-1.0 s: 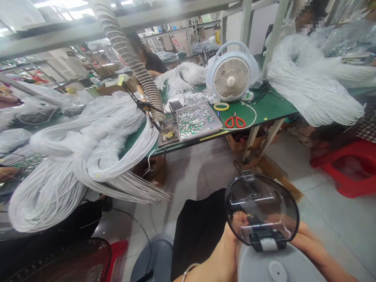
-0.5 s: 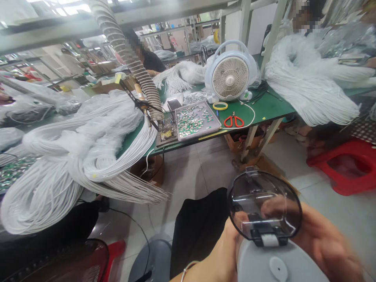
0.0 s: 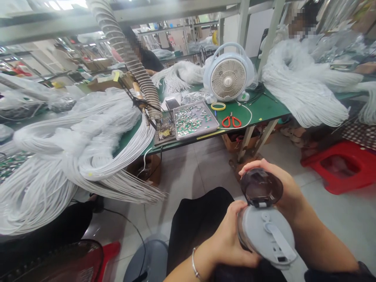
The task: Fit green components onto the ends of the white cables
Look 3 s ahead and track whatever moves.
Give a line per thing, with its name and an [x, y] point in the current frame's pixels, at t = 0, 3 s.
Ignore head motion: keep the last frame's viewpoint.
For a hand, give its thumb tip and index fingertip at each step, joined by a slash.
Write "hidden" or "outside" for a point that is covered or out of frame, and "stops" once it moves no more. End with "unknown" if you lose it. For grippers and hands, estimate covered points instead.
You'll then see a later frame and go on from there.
clear water bottle with grey flip lid: [264, 226] [267, 95]
left hand: [262, 267]/[248, 207] [204, 213]/[201, 207]
right hand: [261, 162]/[249, 172] [222, 158]/[221, 156]

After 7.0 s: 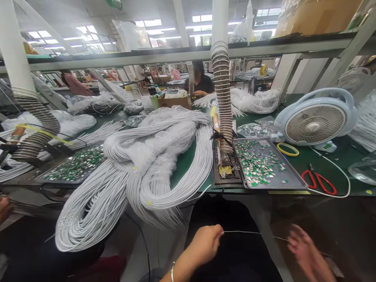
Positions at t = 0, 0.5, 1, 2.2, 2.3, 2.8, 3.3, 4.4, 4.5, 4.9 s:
thin solder wire: [253, 233] [249, 236] [241, 227] [241, 186] [241, 184] [237, 175] [237, 181] [238, 186] [238, 185] [234, 190]
left hand: [220, 234]/[221, 240] [224, 239]/[225, 246] [234, 231]/[235, 234] [192, 187]/[195, 182] [192, 186]/[194, 182] [193, 183]/[193, 180] [196, 184]/[194, 179] stops
right hand: [291, 234]/[281, 226] [278, 231]/[268, 236] [250, 223]/[240, 230] [230, 176]/[228, 178] [230, 174]/[227, 175] [233, 173]/[229, 171] [234, 179]/[228, 175] [235, 183]/[230, 181] [234, 181]/[229, 180] [230, 178]/[224, 178]

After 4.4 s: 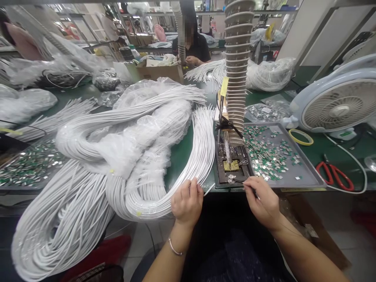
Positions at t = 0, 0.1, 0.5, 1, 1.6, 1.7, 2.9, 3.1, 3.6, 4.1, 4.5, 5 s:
thin solder wire: [254, 192] [253, 191] [245, 194] [259, 205] [266, 221] [266, 222] [254, 215] [251, 213] [245, 210] [261, 253] [259, 242] [277, 220]
bunch of white cables: [200, 161] [200, 161] [200, 161] [200, 161] [200, 157] [199, 157] [221, 201] [223, 207] [215, 215] [212, 220] [215, 211] [231, 215]
left hand: [197, 186]/[195, 178] [197, 186]/[195, 178] [196, 187]/[195, 178] [204, 181]/[198, 172] [200, 169]/[198, 167] [200, 168]/[198, 167] [209, 248]/[216, 241] [208, 267]/[214, 255] outside [211, 254]/[219, 218] [224, 216]/[227, 212] [248, 221]/[247, 225]
right hand: [248, 186]/[243, 186] [247, 185]/[242, 184] [240, 179]/[233, 177] [253, 199]/[246, 197] [258, 217]/[253, 218] [258, 218]/[253, 219] [227, 208]/[217, 213] [216, 208]/[213, 210] [201, 210]/[204, 213] [220, 254]/[214, 256] [224, 240]/[229, 246] [265, 216]/[258, 210]

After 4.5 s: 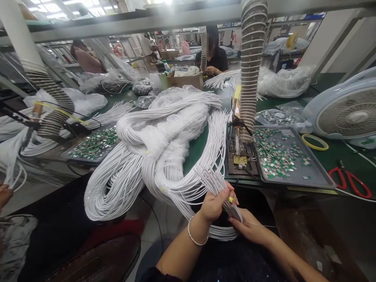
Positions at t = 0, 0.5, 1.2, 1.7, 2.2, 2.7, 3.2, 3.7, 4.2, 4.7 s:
thin solder wire: [260, 226] [277, 205] [267, 201] [270, 208] [273, 196] [297, 176] [292, 174] [270, 180] [258, 177] [258, 177]
bunch of white cables: [222, 196] [239, 197] [237, 183] [236, 184] [232, 179] [227, 171] [226, 171] [226, 166] stops
small green circuit board connector: hidden hidden hidden hidden hidden hidden [272, 163] [250, 170] [241, 169] [241, 169]
left hand: [229, 190]/[232, 191] [249, 201]/[249, 208] [246, 187]/[247, 198] [242, 188]/[245, 195] [240, 182]/[242, 188] [238, 174]/[236, 179] [236, 174]/[237, 180] [239, 169]/[238, 174] [237, 171]/[239, 171] [237, 171]/[239, 171]
right hand: [228, 218]/[232, 226] [266, 201]/[260, 197] [254, 192]/[247, 192] [254, 199]/[244, 201] [261, 189]/[248, 191] [276, 162]/[276, 166] [274, 163]/[273, 165] [254, 170]/[252, 173] [246, 171]/[243, 172] [245, 170]/[242, 171]

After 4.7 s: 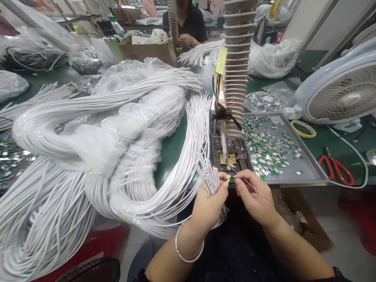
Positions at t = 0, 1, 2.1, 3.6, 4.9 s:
bunch of white cables: [211, 181] [209, 172] stops
small green circuit board connector: [232, 179] [231, 171] [230, 167] [229, 168] [229, 170]
left hand: [227, 182]/[229, 180] [228, 174]/[227, 172] stops

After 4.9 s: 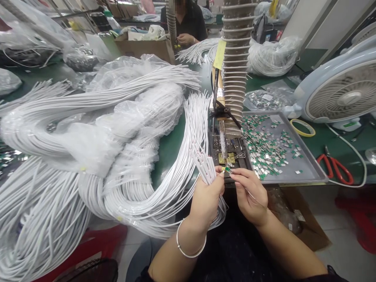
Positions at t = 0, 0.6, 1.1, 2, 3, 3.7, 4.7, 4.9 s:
thin solder wire: [251, 195] [251, 193] [250, 195] [248, 192] [250, 184] [251, 183] [253, 193] [255, 202]
bunch of white cables: [206, 172] [206, 170] [206, 171] [210, 176] [210, 168] [208, 168] [214, 180] [210, 188]
small green circuit board connector: [227, 170] [228, 167] [227, 169] [230, 179] [226, 167] [225, 165] [229, 176] [230, 187]
left hand: [225, 173]/[224, 170] [226, 171]/[224, 168] [225, 172]/[224, 170] [228, 182]/[227, 188] [223, 172]/[225, 171] [222, 171]/[224, 172] [228, 182]/[229, 186] [224, 185]/[228, 190]
right hand: [238, 184]/[230, 177] [238, 182]/[229, 176] [238, 184]/[230, 178] [238, 181]/[229, 177] [238, 178]/[231, 175] [238, 177]/[231, 173] [239, 184]/[230, 181] [241, 192]/[232, 188]

